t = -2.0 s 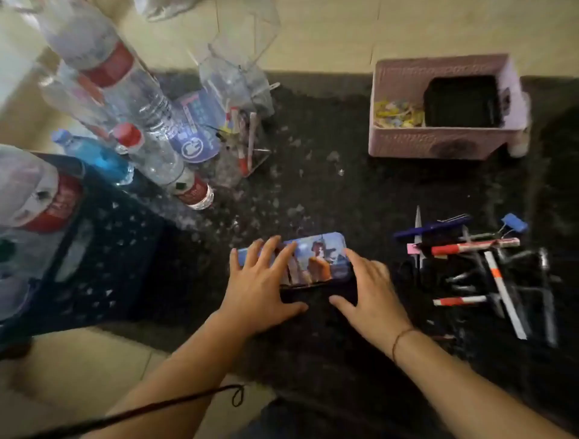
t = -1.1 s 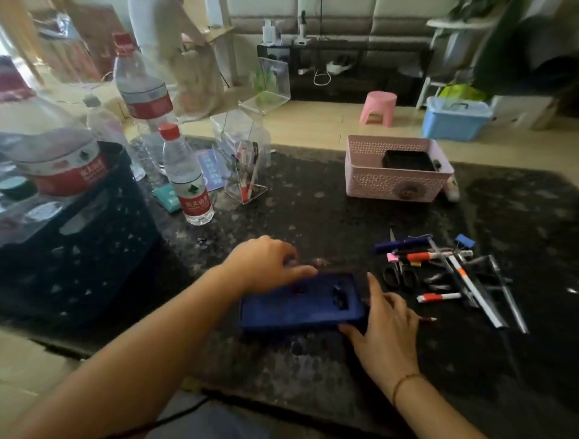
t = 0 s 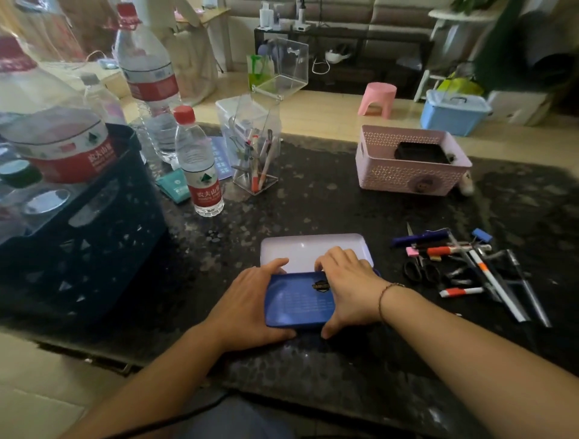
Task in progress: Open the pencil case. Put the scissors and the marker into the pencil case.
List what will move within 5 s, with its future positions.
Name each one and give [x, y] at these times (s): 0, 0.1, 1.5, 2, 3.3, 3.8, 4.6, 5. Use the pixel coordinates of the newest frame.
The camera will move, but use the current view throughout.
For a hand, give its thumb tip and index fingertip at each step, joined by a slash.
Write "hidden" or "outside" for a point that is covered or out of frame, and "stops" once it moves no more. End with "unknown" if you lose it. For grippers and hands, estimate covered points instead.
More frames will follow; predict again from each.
blue inner tray: [317, 299] [316, 299] [491, 369] stops
black-handled scissors: [417, 260] [417, 260] [417, 260] [410, 255] [304, 299] [297, 289] stops
short white marker with red cap: [462, 291] [462, 291] [462, 291] [462, 291] [462, 291] [462, 291] [340, 272] [312, 274]
left hand: [295, 336]/[287, 258] [295, 338]/[286, 255] [299, 327]/[288, 257] [299, 323]/[286, 257] [296, 322]/[286, 263] [296, 324]/[289, 284] [295, 314]/[293, 291] [294, 314]/[291, 292]
right hand: [319, 335]/[314, 272] [319, 335]/[315, 272] [463, 295]/[456, 273] [402, 277]/[398, 252] [312, 296]/[315, 291] [310, 305]/[309, 283] [339, 274]/[330, 261] [317, 276]/[309, 273]

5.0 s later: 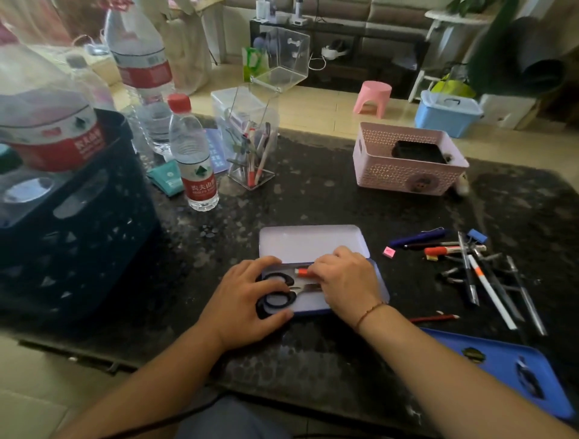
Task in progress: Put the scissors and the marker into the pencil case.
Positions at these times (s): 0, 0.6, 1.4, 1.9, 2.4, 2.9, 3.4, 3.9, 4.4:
labelled marker with orange-red cap: [451, 250] [451, 250] [451, 250] [451, 250] [451, 250] [442, 250] [332, 275] [326, 298] [321, 306]
left hand: [292, 313]/[289, 290] [292, 312]/[290, 289] [293, 306]/[292, 270] [295, 305]/[293, 270] [295, 316]/[295, 272] [297, 315]/[292, 268] stops
right hand: [315, 274]/[307, 271] [325, 284]/[317, 268] [343, 272]/[338, 274] [340, 270]/[340, 268] [433, 291]/[426, 281] [442, 253]/[433, 247] [338, 277]/[326, 258] [333, 296]/[322, 286] [318, 307]/[316, 294]

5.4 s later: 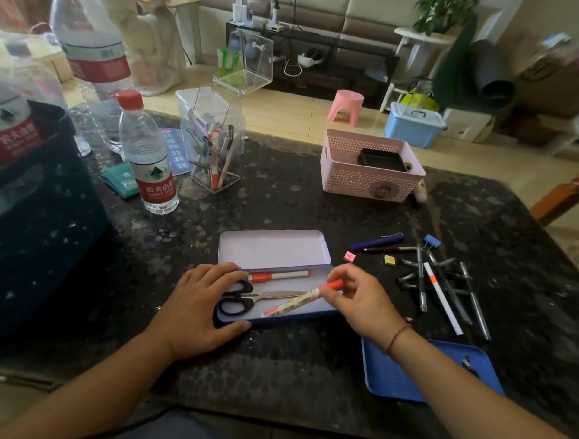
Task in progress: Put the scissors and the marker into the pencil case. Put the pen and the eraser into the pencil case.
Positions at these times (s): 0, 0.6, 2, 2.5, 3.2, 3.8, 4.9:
labelled marker with orange-red cap: [302, 300] [295, 309] [296, 303] stops
dark blue pen: [377, 242] [377, 242] [277, 280] [287, 292] [285, 304] [289, 301] [294, 301]
left hand: [251, 322]/[249, 273] [252, 321]/[250, 273] [251, 322]/[253, 276] [250, 324]/[249, 287] [250, 323]/[247, 284] [250, 322]/[242, 293] [250, 323]/[243, 286]
right hand: [320, 289]/[324, 282] [308, 324]/[301, 298] [298, 281]/[291, 266] [307, 289]/[296, 278] [297, 305]/[299, 299] [309, 294]/[308, 297] [302, 275]/[302, 271]

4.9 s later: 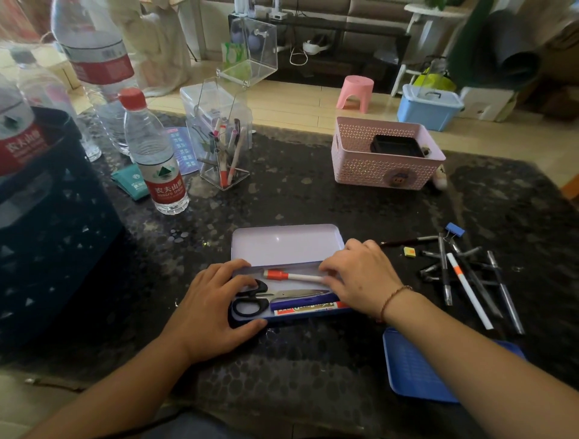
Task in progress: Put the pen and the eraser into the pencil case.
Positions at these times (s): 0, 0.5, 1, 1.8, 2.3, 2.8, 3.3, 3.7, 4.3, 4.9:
short white marker with red cap: [294, 276] [288, 272] [288, 272] [296, 271] [290, 272] [311, 279] [319, 296] [314, 297] [306, 297] [306, 297]
dark blue pen: [306, 300] [306, 300] [310, 298] [340, 251] [307, 259] [349, 237] [351, 237] [312, 265] [288, 270] [283, 270]
left hand: [266, 323]/[257, 285] [266, 323]/[259, 284] [264, 322]/[261, 280] [286, 287]/[280, 272] [273, 284]/[273, 270] [304, 269]/[306, 263] [314, 289]/[314, 285] [298, 301]/[295, 295] [276, 296]/[274, 285] [282, 317]/[276, 294]
right hand: [317, 272]/[317, 267] [337, 268]/[336, 266] [331, 289]/[333, 287] [372, 257]/[362, 246] [350, 254]/[343, 243] [379, 247]/[373, 237] [380, 247]/[374, 235] [348, 270]/[342, 259] [305, 280]/[299, 277] [445, 232]/[439, 227]

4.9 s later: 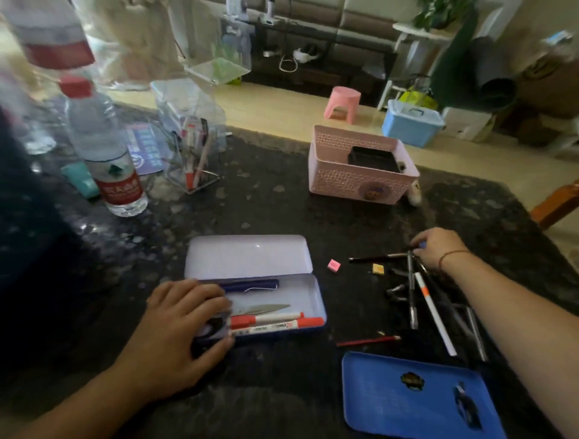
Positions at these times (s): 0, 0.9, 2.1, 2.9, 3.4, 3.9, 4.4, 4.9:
blue binder clip: [421, 244] [296, 295] [301, 286] stops
small yellow eraser: [378, 269] [378, 269] [231, 306] [231, 300] stops
small pink eraser: [334, 265] [334, 265] [334, 265] [332, 265] [240, 301] [247, 301] stops
dark brown and silver pen: [379, 258] [379, 258] [379, 258] [379, 258] [379, 258] [365, 259] [243, 314] [242, 317]
left hand: [231, 339]/[229, 311] [232, 360]/[245, 327] [226, 337]/[221, 276] [229, 342]/[231, 307] [229, 341]/[231, 302] [233, 354]/[248, 313] [231, 344]/[230, 299] [231, 345]/[232, 304]
right hand: [415, 250]/[410, 244] [299, 286]/[297, 274] [226, 296]/[238, 294] [327, 263]/[320, 251] [235, 289]/[244, 288] [375, 260]/[368, 252] [264, 310]/[257, 294] [281, 307]/[276, 304]

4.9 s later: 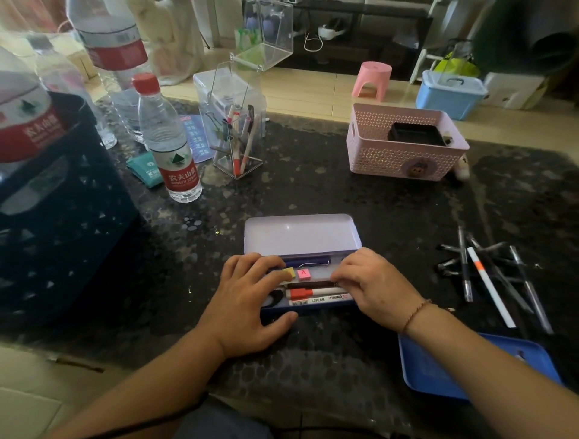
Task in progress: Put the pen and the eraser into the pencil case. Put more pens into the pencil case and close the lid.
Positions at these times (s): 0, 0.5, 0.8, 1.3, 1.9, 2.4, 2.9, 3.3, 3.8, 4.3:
blue hinged pencil case: [304, 260] [304, 259] [308, 260] [309, 259] [316, 268] [313, 262] [319, 266] [318, 266] [313, 264] [312, 263]
blue inner tray: [478, 366] [478, 366] [478, 366] [478, 366] [391, 292] [316, 294] [321, 294] stops
dark brown and silver pen: [315, 284] [317, 285] [334, 289] [334, 289] [334, 289] hidden hidden hidden hidden hidden
clear and black gel pen: [465, 263] [465, 263] [465, 263] [465, 263] [465, 263] [465, 263] [483, 245] [441, 235] [311, 272] [320, 268]
left hand: [297, 313]/[293, 278] [296, 314]/[291, 273] [295, 314]/[284, 253] [300, 320]/[285, 248] [303, 335]/[286, 244] [302, 320]/[291, 258] [306, 321]/[294, 256] [300, 318]/[282, 242] [293, 301]/[289, 262] [291, 296]/[287, 277]
right hand: [337, 281]/[331, 278] [344, 281]/[338, 281] [422, 234]/[412, 228] [493, 337]/[495, 304] [391, 336]/[398, 259] [309, 319]/[306, 258] [444, 260]/[454, 257] [450, 268]/[451, 257] [330, 275]/[324, 266] [323, 266]/[329, 259]

